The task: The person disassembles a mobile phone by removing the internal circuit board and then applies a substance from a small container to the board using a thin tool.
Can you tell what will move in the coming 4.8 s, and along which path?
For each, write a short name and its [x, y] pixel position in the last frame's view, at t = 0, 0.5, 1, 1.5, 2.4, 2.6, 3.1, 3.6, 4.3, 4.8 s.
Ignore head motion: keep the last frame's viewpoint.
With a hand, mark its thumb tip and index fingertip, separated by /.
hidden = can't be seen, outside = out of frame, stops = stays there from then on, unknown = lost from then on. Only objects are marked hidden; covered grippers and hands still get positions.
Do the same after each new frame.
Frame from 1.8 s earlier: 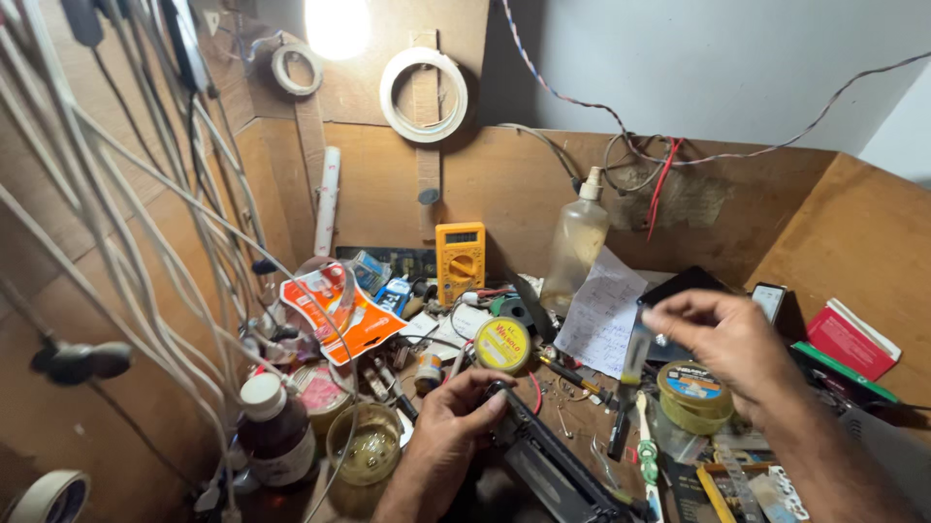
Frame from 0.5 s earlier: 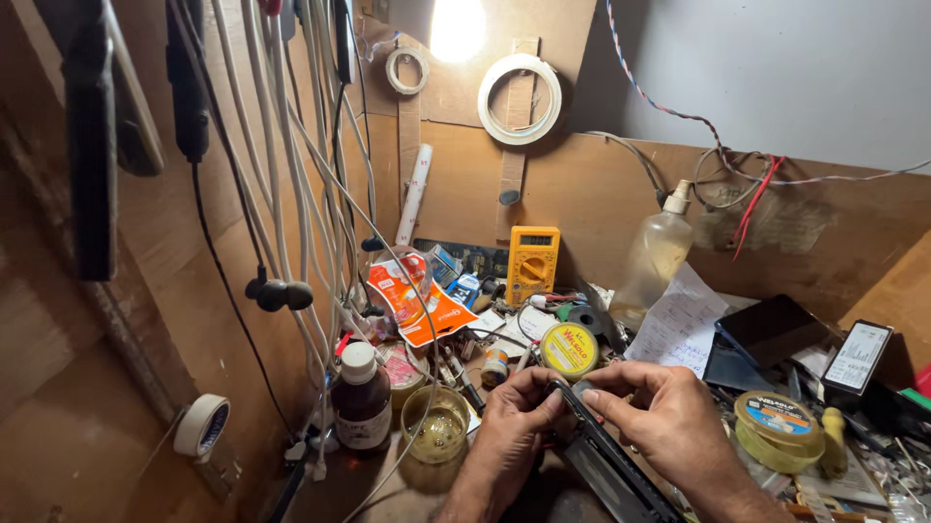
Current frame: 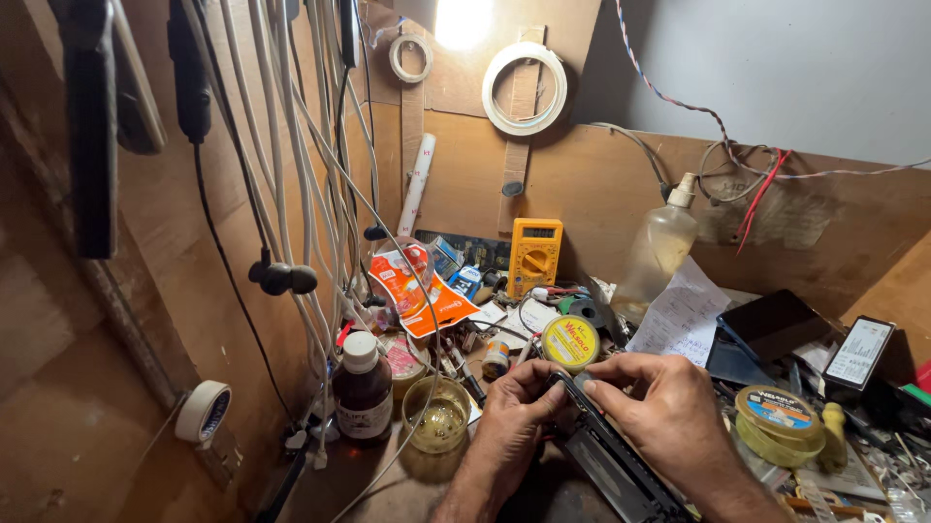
flat pry tool with blue, white and yellow label: [585, 382] [577, 384] [583, 385] [625, 388] [608, 375] [603, 374] [594, 375] [576, 380] [593, 379] [579, 383]
left hand: [563, 385]/[567, 377] [564, 384]/[566, 382] [566, 387]/[568, 381] [565, 391]/[568, 384] [574, 395]/[573, 382] [573, 397]/[572, 383] stops
right hand: [587, 386]/[588, 372] [582, 386]/[586, 371] [584, 385]/[578, 373] [592, 383]/[588, 373] [591, 392]/[599, 392] stops

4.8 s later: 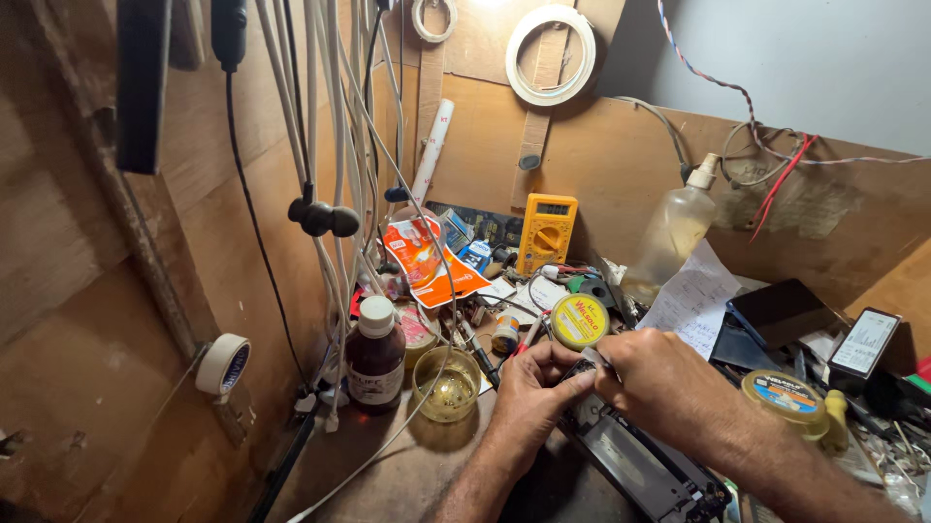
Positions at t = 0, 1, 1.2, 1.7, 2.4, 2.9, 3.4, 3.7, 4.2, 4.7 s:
opened mobile phone chassis: [637, 453] [631, 454] [627, 456] [621, 466] [613, 467] [600, 462] [603, 464] [614, 458] [618, 448] [618, 445]
flat pry tool with blue, white and yellow label: [598, 359] [648, 360] [642, 362] [752, 391] [712, 461] [720, 483] [720, 483] [720, 483] hidden hidden
thin metal ejector pin: hidden hidden hidden hidden [653, 401] [653, 401] [640, 412] [634, 390] [622, 345] [612, 354]
left hand: [592, 378]/[588, 365] [589, 382]/[588, 368] [587, 383]/[586, 368] [585, 385]/[581, 371] [577, 382]/[577, 370] [579, 389]/[578, 375] [585, 394]/[586, 384] [577, 372]/[579, 358] stops
right hand: [602, 376]/[610, 369] [615, 368]/[611, 368] [604, 376]/[608, 384] [712, 392]/[728, 395] [711, 461]/[719, 426] [732, 424]/[733, 411] [634, 401]/[650, 405] [675, 347]/[675, 332] [634, 354]/[626, 346] [635, 363]/[625, 361]

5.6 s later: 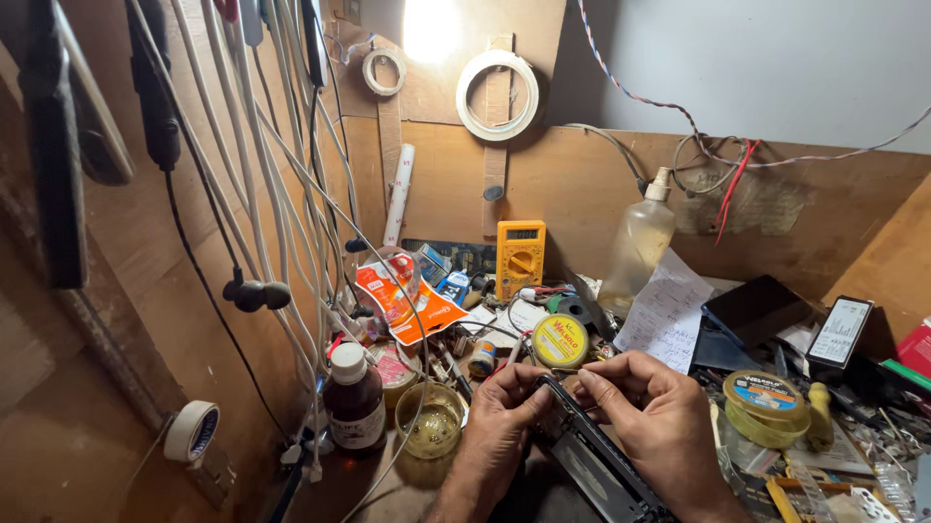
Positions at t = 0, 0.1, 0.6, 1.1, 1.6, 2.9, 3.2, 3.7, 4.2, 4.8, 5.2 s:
thin metal ejector pin: [564, 372] [563, 371] [556, 376] [554, 379] hidden [568, 386] [569, 384] [561, 390] [560, 389] [560, 391] [560, 379]
right hand: [592, 380]/[584, 379] [588, 380]/[583, 378] [573, 382]/[574, 373] [575, 386]/[572, 379] [609, 349]/[607, 354] [588, 397]/[585, 390] [588, 397]/[586, 392] [583, 399]/[585, 388] [582, 395]/[576, 382] [580, 389]/[575, 382] [583, 385]/[582, 380]

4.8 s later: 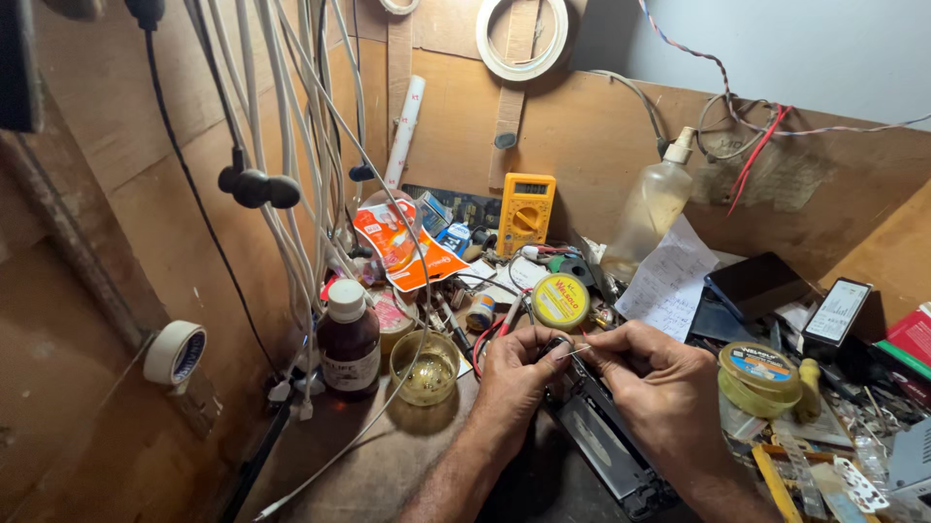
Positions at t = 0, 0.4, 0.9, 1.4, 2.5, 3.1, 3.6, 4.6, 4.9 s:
opened mobile phone chassis: [608, 433] [609, 430] [620, 436] [615, 425] [624, 442] stops
thin metal ejector pin: [576, 350] [577, 339] [682, 286] [668, 416] hidden hidden [587, 346] [632, 340] [629, 349]
left hand: [570, 349]/[571, 347] [572, 349]/[575, 346] [574, 352]/[576, 345] [570, 352]/[576, 345] [580, 355]/[572, 342] [583, 358]/[575, 346] stops
right hand: [592, 351]/[588, 344] [596, 348]/[595, 342] [705, 284]/[702, 286] [673, 419]/[688, 414] [585, 362]/[606, 354] [594, 360]/[610, 350] [592, 343]/[605, 363] [645, 340]/[652, 361] [636, 349]/[642, 366]

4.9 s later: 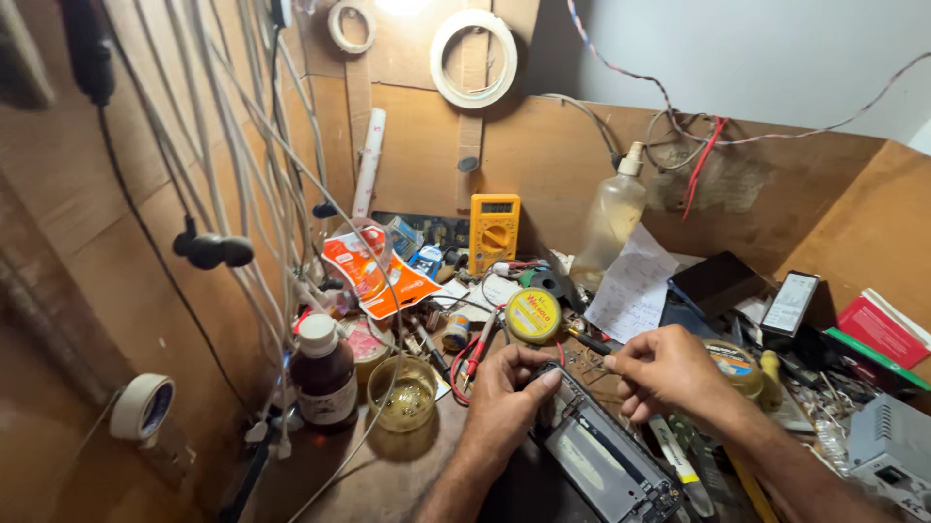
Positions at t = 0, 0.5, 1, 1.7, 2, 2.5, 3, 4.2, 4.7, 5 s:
opened mobile phone chassis: [604, 453] [602, 451] [605, 431] [543, 409] [543, 416] stops
thin metal ejector pin: [599, 359] [630, 360] hidden hidden hidden [658, 394] hidden hidden hidden hidden
left hand: [558, 375]/[552, 364] [555, 376]/[551, 363] [538, 358]/[535, 338] [525, 385]/[509, 331] [527, 390]/[515, 335] [533, 387]/[519, 335] [534, 391]/[522, 339] [528, 394]/[526, 339] [529, 397]/[532, 345] [530, 398]/[519, 336]
right hand: [606, 358]/[614, 374] [641, 356]/[645, 387] [637, 415]/[624, 415] [651, 440]/[662, 426] [636, 443]/[662, 441] [659, 409]/[667, 406] [677, 413]/[682, 401] [592, 414]/[596, 406] [596, 413]/[604, 403] [603, 408]/[611, 396]

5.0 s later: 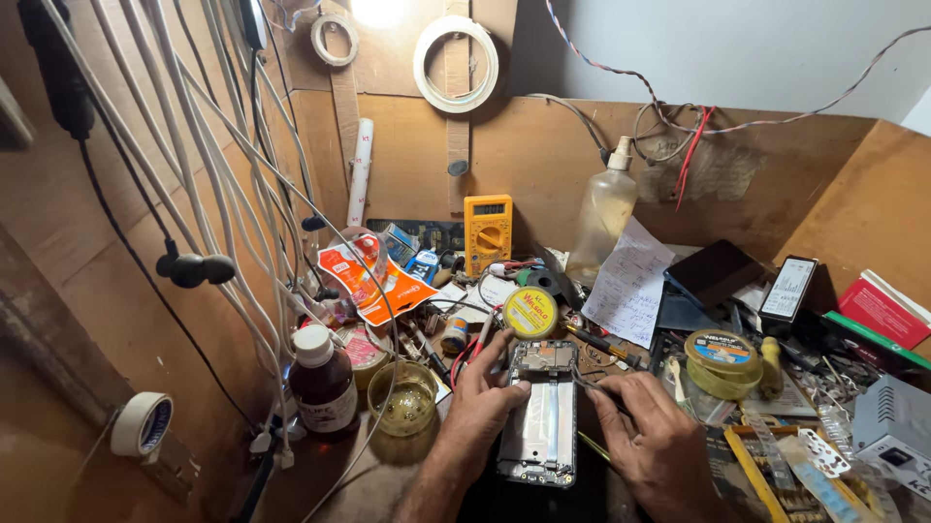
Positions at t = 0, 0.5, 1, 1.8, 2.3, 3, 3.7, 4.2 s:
phone circuit board: [544, 359] [543, 358] [545, 356] [547, 360] [564, 341] [606, 358] [625, 388] [628, 397]
metal tweezers: [602, 397] [598, 394] [633, 392] hidden hidden hidden hidden hidden
left hand: [525, 393]/[513, 332] [527, 380]/[517, 331] [531, 368]/[520, 336] [533, 370]/[525, 335] [535, 389]/[527, 335] [537, 388]/[526, 334] [533, 389]/[525, 339] [530, 389]/[511, 333]
right hand: [596, 399]/[604, 386] [595, 404]/[601, 392] [608, 389]/[615, 379] [554, 384]/[559, 360] [586, 352]/[586, 338] [619, 383]/[609, 374] [629, 394]/[621, 387] [626, 399]/[623, 382]

